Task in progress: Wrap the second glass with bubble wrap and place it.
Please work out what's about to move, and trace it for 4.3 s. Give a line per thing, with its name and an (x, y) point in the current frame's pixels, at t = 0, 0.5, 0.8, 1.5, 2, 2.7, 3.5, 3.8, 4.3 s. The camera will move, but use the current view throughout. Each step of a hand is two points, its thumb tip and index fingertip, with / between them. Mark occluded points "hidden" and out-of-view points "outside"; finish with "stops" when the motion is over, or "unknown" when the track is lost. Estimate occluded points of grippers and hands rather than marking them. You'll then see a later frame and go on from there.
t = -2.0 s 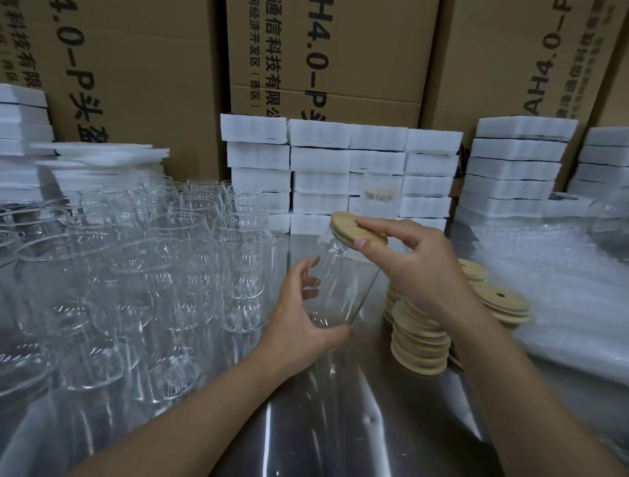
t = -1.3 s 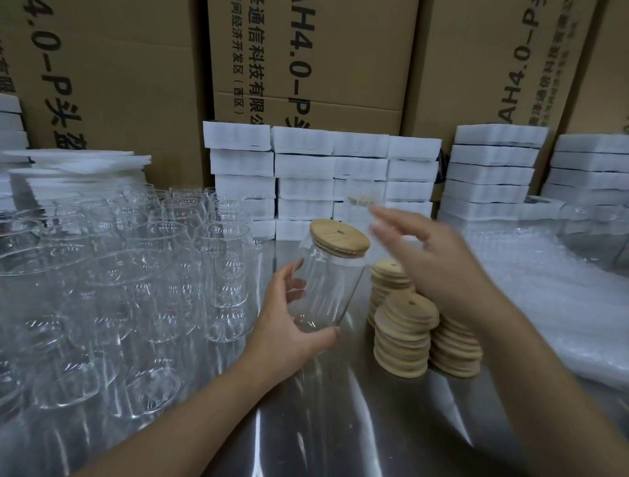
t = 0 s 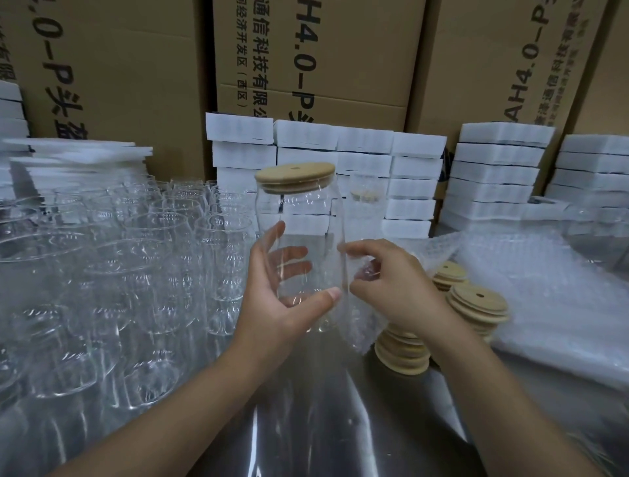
clear glass tumbler: (300, 251) (302, 255) (316, 265) (317, 269) (304, 264) (332, 264) (371, 242) (367, 246) (363, 252)
round wooden lid: (295, 176) (292, 180) (304, 183) (314, 191) (297, 187) (344, 204) (409, 177) (390, 180) (396, 181)
bubble wrap pouch: (385, 290) (362, 303) (361, 309) (383, 294) (383, 306) (375, 286) (345, 291) (345, 293) (336, 290)
left hand: (337, 297)/(290, 221) (336, 298)/(290, 224) (340, 312)/(311, 239) (345, 316)/(307, 237) (340, 300)/(288, 227) (356, 319)/(302, 226) (306, 270)/(312, 273) (301, 272)/(306, 277) (377, 337)/(322, 222)
right hand: (353, 279)/(335, 241) (341, 263)/(334, 244) (330, 261)/(335, 266) (334, 258)/(336, 255) (356, 227)/(321, 270) (308, 301)/(336, 238) (353, 246)/(380, 220) (344, 254)/(377, 218) (351, 246)/(373, 220)

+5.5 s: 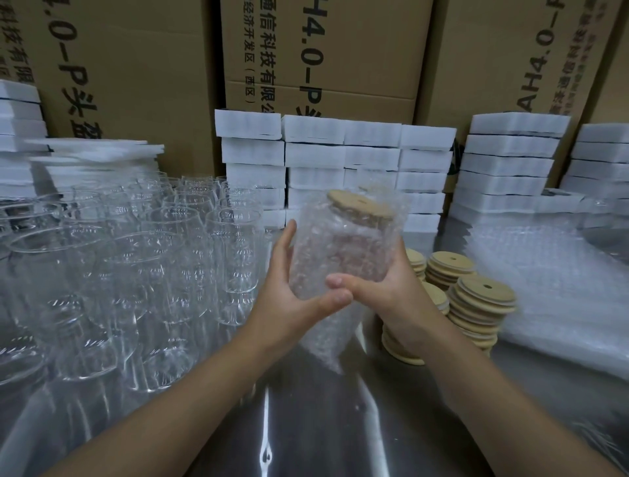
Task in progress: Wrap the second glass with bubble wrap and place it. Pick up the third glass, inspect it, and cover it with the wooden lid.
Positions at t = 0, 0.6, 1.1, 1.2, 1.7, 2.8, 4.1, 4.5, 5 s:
clear glass tumbler: (343, 266) (328, 283) (346, 203) (342, 213) (334, 220) stops
round wooden lid: (360, 206) (334, 234) (352, 164) (343, 175) (340, 188) stops
bubble wrap pouch: (340, 275) (326, 286) (345, 207) (342, 214) (334, 220) (333, 214) stops
clear glass tumbler: (237, 269) (237, 269) (237, 269) (237, 269) (237, 269) (235, 272) (307, 265) (316, 273) (312, 267)
left hand: (359, 310)/(302, 219) (353, 292)/(293, 213) (353, 320)/(309, 258) (356, 330)/(326, 267) (357, 338)/(346, 284) (352, 339)/(340, 325) (306, 290)/(288, 238) (331, 304)/(297, 241) (342, 304)/(299, 245)
right hand: (326, 286)/(349, 224) (295, 284)/(348, 169) (326, 188)/(355, 168) (323, 202)/(345, 185) (326, 198)/(347, 185) (219, 248)/(247, 239) (275, 288)/(311, 222) (294, 259)/(333, 238) (341, 242)/(322, 227)

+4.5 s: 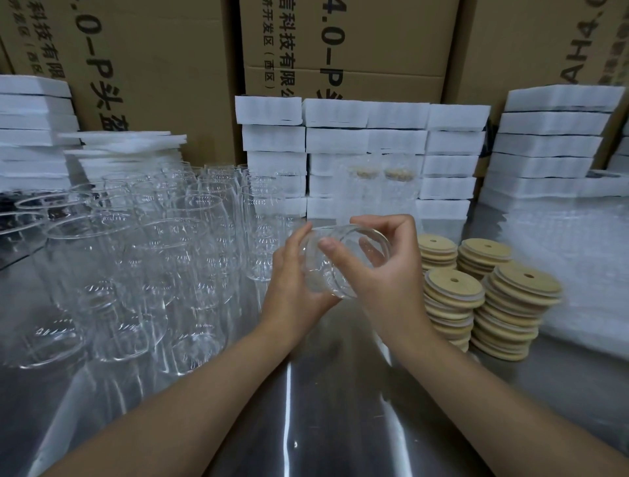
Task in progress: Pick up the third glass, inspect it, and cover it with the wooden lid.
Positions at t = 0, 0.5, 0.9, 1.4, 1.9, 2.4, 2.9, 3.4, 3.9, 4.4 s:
clear glass tumbler: (341, 261) (337, 254) (338, 248) (345, 243) (342, 262) (330, 266) (340, 265) (344, 268) (343, 267) (342, 255)
left hand: (356, 292)/(320, 227) (369, 293)/(323, 232) (364, 294)/(326, 240) (372, 296)/(330, 247) (333, 241)/(358, 293) (302, 232)/(350, 292) (313, 235)/(356, 283) (312, 237)/(360, 285) (313, 242)/(358, 287) (343, 245)/(361, 249)
right hand: (320, 245)/(360, 223) (368, 228)/(348, 212) (348, 253)/(348, 202) (349, 224)/(376, 192) (372, 216)/(348, 230) (302, 281)/(315, 224) (303, 272)/(328, 226) (322, 247)/(336, 227) (348, 234)/(333, 223) (344, 235)/(349, 203)

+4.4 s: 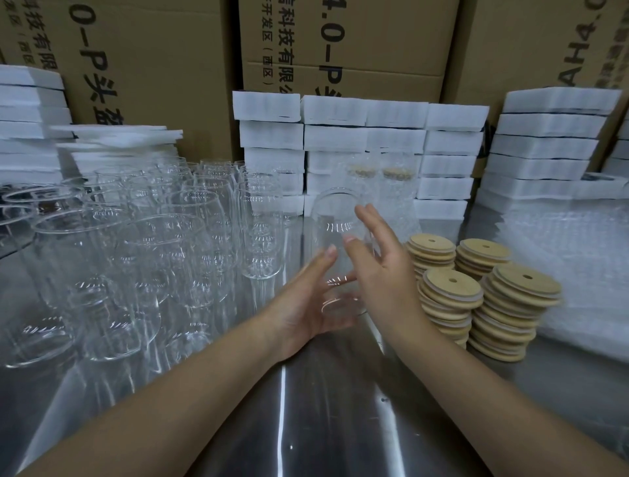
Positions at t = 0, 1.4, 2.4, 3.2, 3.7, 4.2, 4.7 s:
clear glass tumbler: (340, 254) (380, 224) (332, 244) (352, 255) (354, 255) (351, 254) (348, 255)
round wooden lid: (431, 243) (431, 243) hidden (432, 174) (384, 199) (378, 201) (379, 201)
left hand: (341, 244)/(359, 248) (362, 255)/(352, 229) (363, 288)/(329, 246) (365, 307)/(327, 246) (369, 311)/(330, 246) (366, 309)/(328, 247) (366, 304)/(328, 246)
right hand: (343, 233)/(348, 201) (366, 213)/(423, 183) (395, 194)/(402, 182) (408, 173)/(447, 144) (369, 202)/(368, 186) (359, 209)/(356, 183) (364, 208)/(354, 178)

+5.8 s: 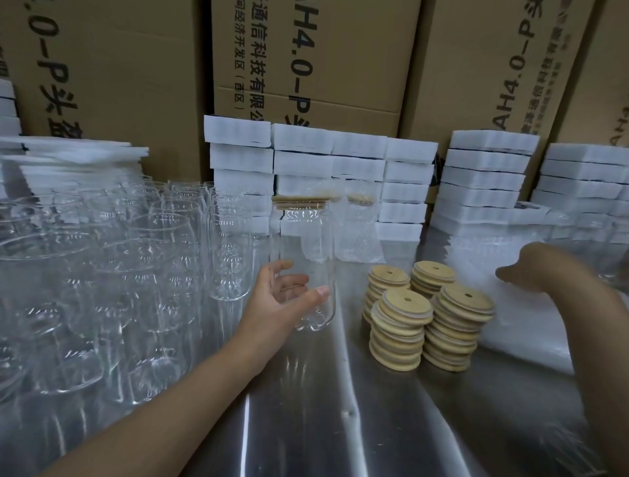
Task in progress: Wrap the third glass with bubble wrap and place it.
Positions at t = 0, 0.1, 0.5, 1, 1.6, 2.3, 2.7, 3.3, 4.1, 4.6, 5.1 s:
clear glass tumbler: (304, 264) (300, 263) (291, 256) (256, 230) (259, 235) (262, 241) (263, 244) (264, 244) (284, 254) (291, 261) (308, 262)
round wooden lid: (301, 201) (293, 199) (281, 191) (238, 162) (235, 168) (240, 174) (241, 176) (240, 177) (271, 187) (295, 194) (325, 209)
bubble wrap pouch: (511, 285) (506, 279) (477, 238) (336, 325) (318, 317) (318, 320) (311, 326) (316, 327) (315, 309) (314, 308) (312, 303)
left hand: (323, 294)/(298, 261) (325, 291)/(297, 261) (314, 281)/(284, 251) (295, 252)/(247, 223) (296, 254)/(249, 227) (298, 260)/(257, 234) (300, 263)/(258, 236) (299, 263)/(260, 236) (317, 281)/(280, 243) (322, 288)/(271, 235) (320, 300)/(281, 233)
right hand: (499, 270)/(524, 269) (492, 273)/(523, 269) (505, 217)/(515, 225) (292, 324)/(302, 281) (279, 312)/(274, 314) (273, 344)/(288, 326) (293, 321)/(296, 325) (291, 327)/(296, 338) (315, 277)/(313, 290) (317, 271)/(304, 269) (311, 269)/(310, 271)

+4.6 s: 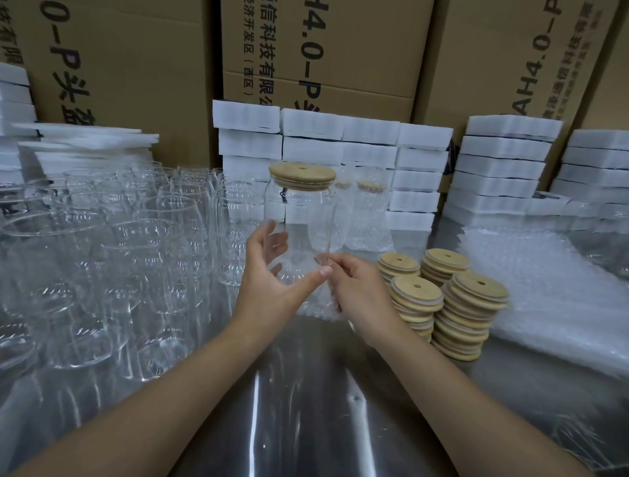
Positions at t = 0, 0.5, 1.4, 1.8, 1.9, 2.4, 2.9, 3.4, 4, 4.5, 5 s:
clear glass tumbler: (298, 244) (314, 246) (340, 236) (342, 238) (341, 237) (310, 256) (309, 253) (318, 252) (416, 196) (410, 223) (407, 224)
round wooden lid: (302, 175) (333, 191) (387, 202) (377, 197) (392, 200) (310, 210) (306, 200) (332, 204) (430, 150) (420, 186) (414, 190)
bubble wrap pouch: (320, 293) (318, 287) (310, 265) (305, 269) (308, 265) (314, 293) (310, 265) (319, 240) (416, 188) (410, 216) (408, 219)
left hand: (329, 271)/(278, 218) (327, 284)/(288, 216) (276, 257)/(277, 232) (292, 246)/(282, 210) (322, 269)/(283, 207) (338, 294)/(300, 224) (337, 266)/(261, 192) (345, 299)/(293, 225) (330, 308)/(311, 249) (335, 314)/(322, 252) (335, 313)/(322, 254)
right hand: (324, 256)/(311, 254) (317, 252)/(317, 255) (310, 252)/(347, 238) (307, 252)/(341, 239) (314, 248)/(344, 232) (285, 280)/(322, 232) (287, 293)/(327, 227) (292, 244)/(359, 166) (400, 167)/(450, 143) (398, 196)/(433, 185) (415, 213)/(427, 186)

